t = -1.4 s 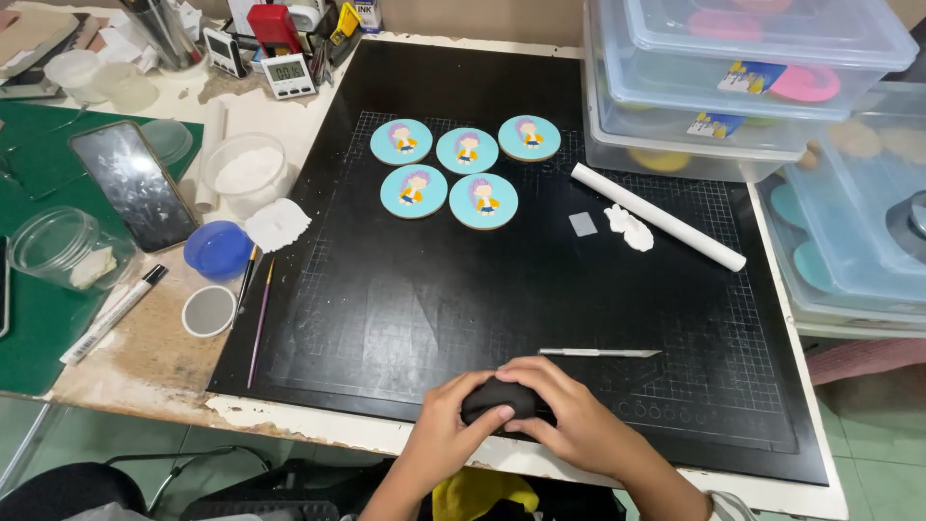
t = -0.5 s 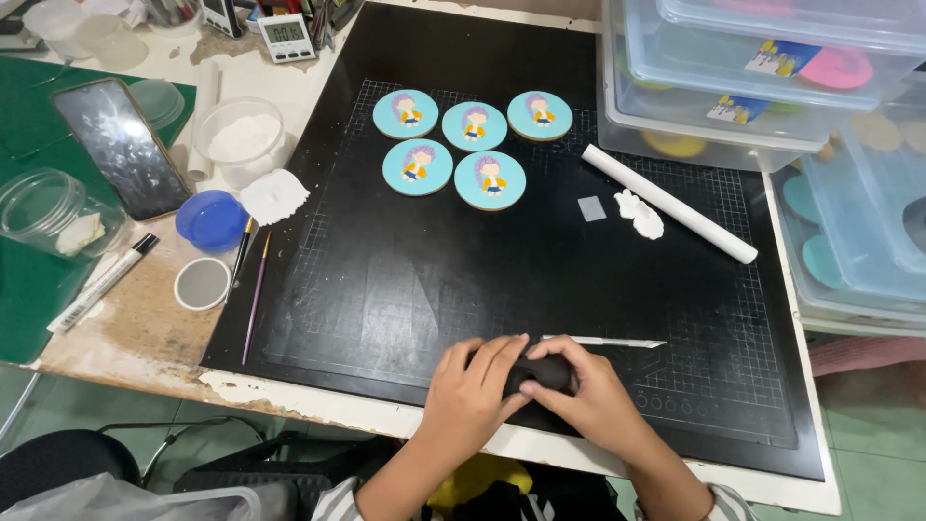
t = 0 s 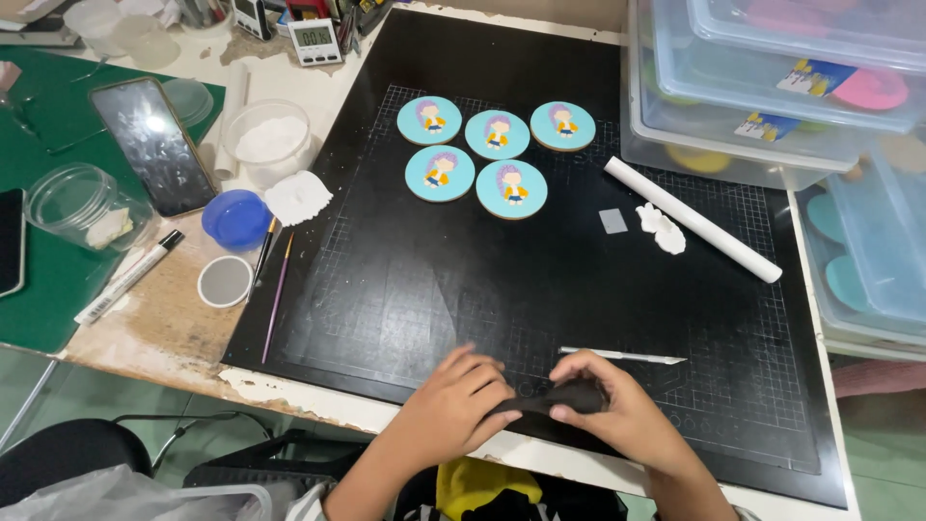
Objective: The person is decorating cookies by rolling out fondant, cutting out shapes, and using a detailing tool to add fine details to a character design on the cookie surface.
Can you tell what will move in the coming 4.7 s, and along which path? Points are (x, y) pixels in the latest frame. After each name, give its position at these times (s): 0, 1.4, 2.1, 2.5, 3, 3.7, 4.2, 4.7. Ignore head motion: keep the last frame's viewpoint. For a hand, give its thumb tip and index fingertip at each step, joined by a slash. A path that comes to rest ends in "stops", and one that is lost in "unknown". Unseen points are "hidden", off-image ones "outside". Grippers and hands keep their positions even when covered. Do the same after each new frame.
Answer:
black fondant lump: (499, 404) (353, 311) (342, 295) stops
smaller black fondant piece: (576, 397) (645, 399) (568, 423) hidden hidden (561, 445) (534, 431) (578, 453)
left hand: (518, 417)/(509, 398) (376, 278)/(351, 236) (573, 435)/(558, 366) (566, 453)/(532, 342) (570, 480)/(535, 362) (542, 473)/(516, 364) (482, 410)/(453, 315) (590, 509)/(560, 385)
right hand: (551, 410)/(552, 382) (668, 344)/(638, 400) (600, 408)/(583, 328) (563, 509)/(530, 385) (591, 465)/(573, 359) (562, 485)/(543, 372) (554, 450)/(534, 357) (639, 360)/(633, 294)

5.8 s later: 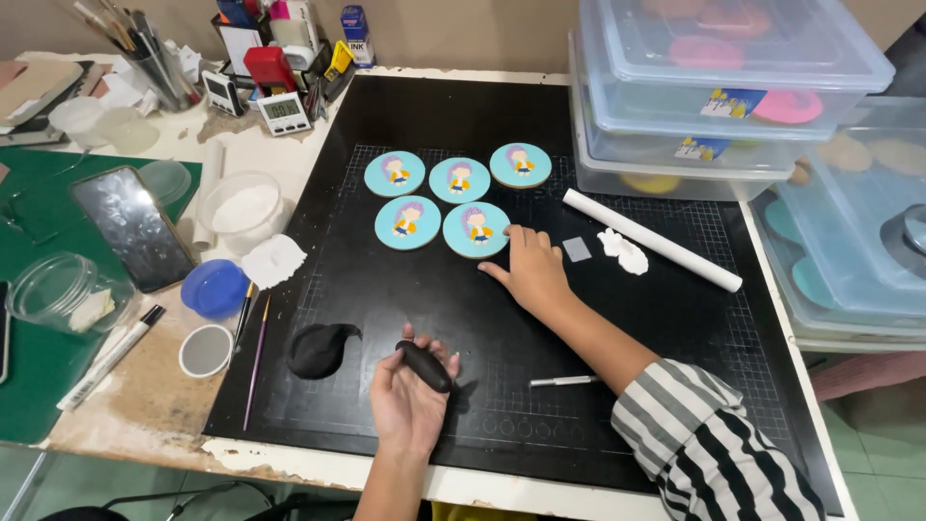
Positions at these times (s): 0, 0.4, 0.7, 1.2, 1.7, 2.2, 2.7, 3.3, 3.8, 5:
smaller black fondant piece: (425, 366) (432, 329) (486, 323) (519, 328) (527, 329) (531, 331) (537, 354) (351, 413) (287, 467) (502, 471)
silver craft knife: (576, 381) (576, 381) (568, 357) (608, 282) (567, 244) stops
blue cookie with character design: (476, 230) (468, 214) stops
left hand: (401, 351)/(410, 330) (421, 296)/(438, 283) (515, 310)/(528, 269) (549, 270)/(532, 247) (580, 313)/(569, 264) (531, 352)/(517, 320) (532, 362)/(525, 346) (331, 399)/(354, 387) (278, 452)/(269, 441) (456, 434)/(443, 360)
right hand: (484, 268)/(507, 234) (475, 240)/(494, 207) (565, 373)/(559, 341) (628, 296)/(633, 293) (577, 254)/(582, 244) (537, 352)/(528, 317) (537, 366)/(521, 345) (464, 300)/(464, 280) (306, 352)/(289, 335) (528, 474)/(501, 386)

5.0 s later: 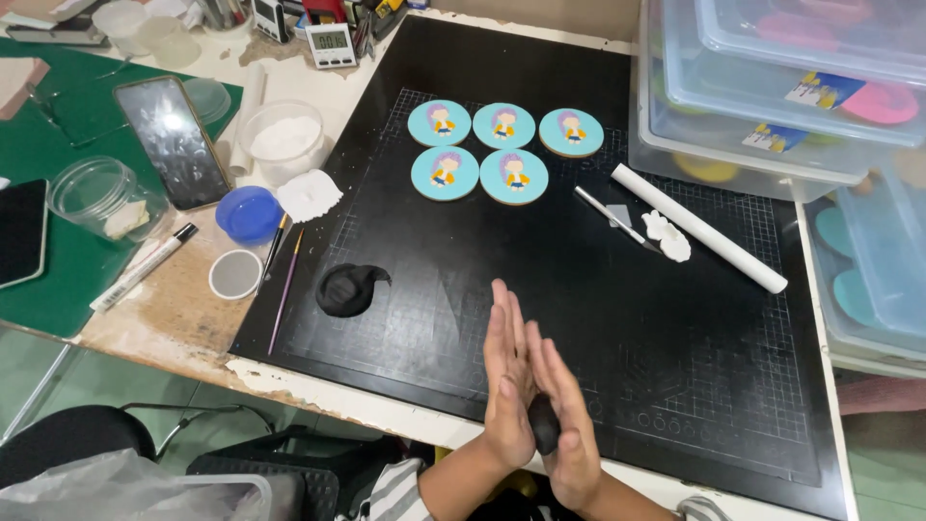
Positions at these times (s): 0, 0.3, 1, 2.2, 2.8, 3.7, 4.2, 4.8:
smaller black fondant piece: (544, 424) (562, 406) hidden hidden (543, 389) (550, 413) (538, 433) (568, 409)
left hand: (505, 381)/(496, 308) (473, 371)/(482, 311) (500, 426)/(530, 337) (504, 336)/(529, 324) (522, 351)/(534, 334) (520, 389)/(531, 314) (508, 379)/(503, 306) (550, 400)/(535, 315)
right hand: (572, 430)/(545, 344) (566, 384)/(564, 364) (519, 389)/(509, 382) (534, 375)/(530, 375) (559, 357)/(552, 360) (594, 363)/(572, 306) (549, 458)/(557, 359) (575, 438)/(544, 335)

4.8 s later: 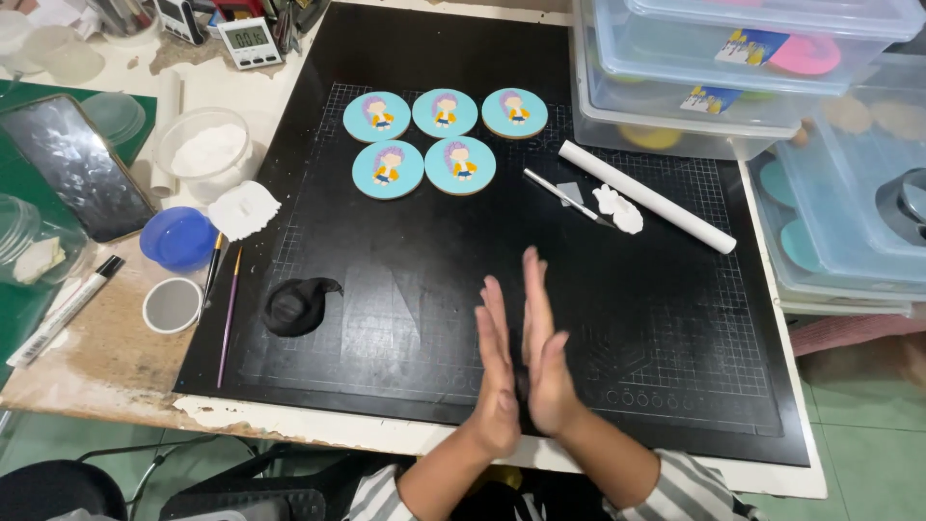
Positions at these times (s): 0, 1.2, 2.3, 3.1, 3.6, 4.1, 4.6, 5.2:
smaller black fondant piece: (522, 401) (511, 352) (511, 282) (517, 275) (504, 264) (509, 257) (509, 276) (509, 273)
white rolling pin: (647, 197) (647, 197) (647, 197) (647, 197) (647, 197) (645, 190) (588, 203) (517, 270)
left hand: (504, 394)/(482, 307) (480, 320)/(444, 259) (547, 219)/(526, 187) (576, 265)/(571, 216) (572, 241)/(579, 198) (512, 274)/(505, 247) (496, 291)/(502, 244) (478, 229)/(475, 192)
right hand: (529, 431)/(494, 326) (525, 261)/(510, 212) (657, 206)/(661, 180) (657, 211)/(662, 183) (656, 214)/(662, 185) (656, 216)/(661, 187) (596, 235)/(600, 216) (561, 251)/(568, 267)

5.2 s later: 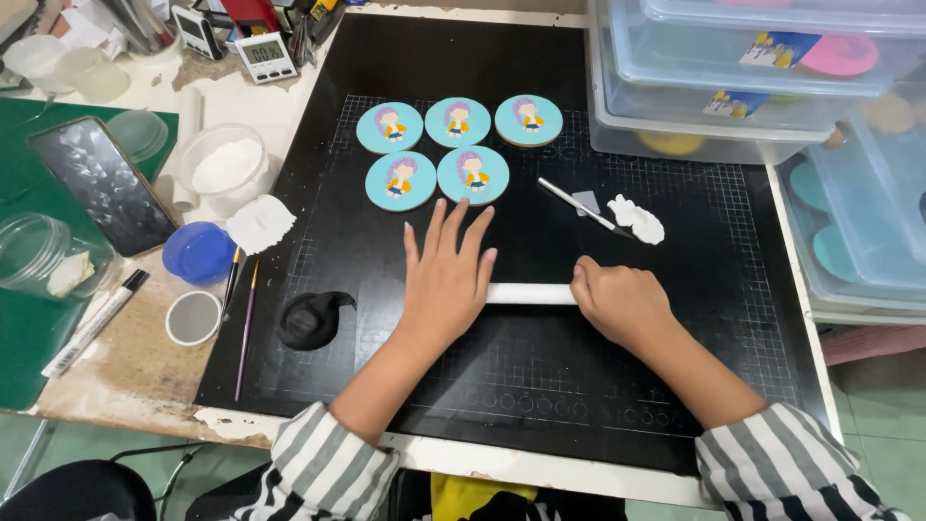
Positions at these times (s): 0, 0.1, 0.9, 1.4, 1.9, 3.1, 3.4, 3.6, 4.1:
white rolling pin: (532, 294) (528, 297) (538, 307) (534, 312) (529, 294) (588, 257) (592, 246) (591, 248) (577, 257)
left hand: (492, 251)/(489, 211) (495, 251)/(491, 215) (499, 272)/(498, 230) (493, 284)/(492, 238) (490, 260)/(491, 214) (517, 256)/(507, 243) (539, 258)/(532, 242) (540, 271)/(534, 248) (541, 242)/(540, 220)
right hand: (578, 269)/(586, 284) (573, 271)/(579, 282) (587, 287)/(591, 243) (581, 306)/(596, 264) (570, 272)/(584, 233) (635, 297)/(641, 264) (636, 294)/(640, 260) (636, 292)/(640, 261) (631, 293)/(629, 267)

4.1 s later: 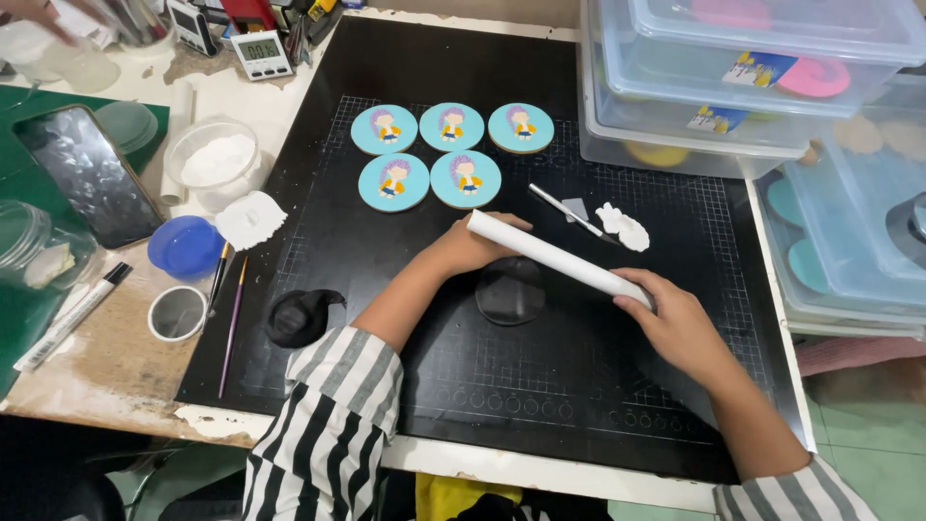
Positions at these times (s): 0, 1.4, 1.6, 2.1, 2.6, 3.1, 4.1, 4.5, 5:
white rolling pin: (564, 262) (520, 291) (514, 274) (507, 247) (532, 298) (534, 261) (519, 238) (520, 274) (519, 305)
left hand: (530, 247)/(530, 225) (481, 268)/(463, 227) (472, 235)/(459, 191) (475, 231)/(480, 206) (470, 304)/(489, 283) (501, 226)/(488, 182) (452, 249)/(472, 224) (476, 205)/(466, 174) (474, 275)/(454, 248)
right hand: (616, 298)/(614, 273) (560, 258)/(561, 220) (553, 227)/(556, 189) (551, 256)/(540, 235) (582, 313)/(566, 286) (572, 222)/(588, 185) (576, 253)/(567, 232) (567, 206)/(577, 177) (559, 288)/(575, 253)

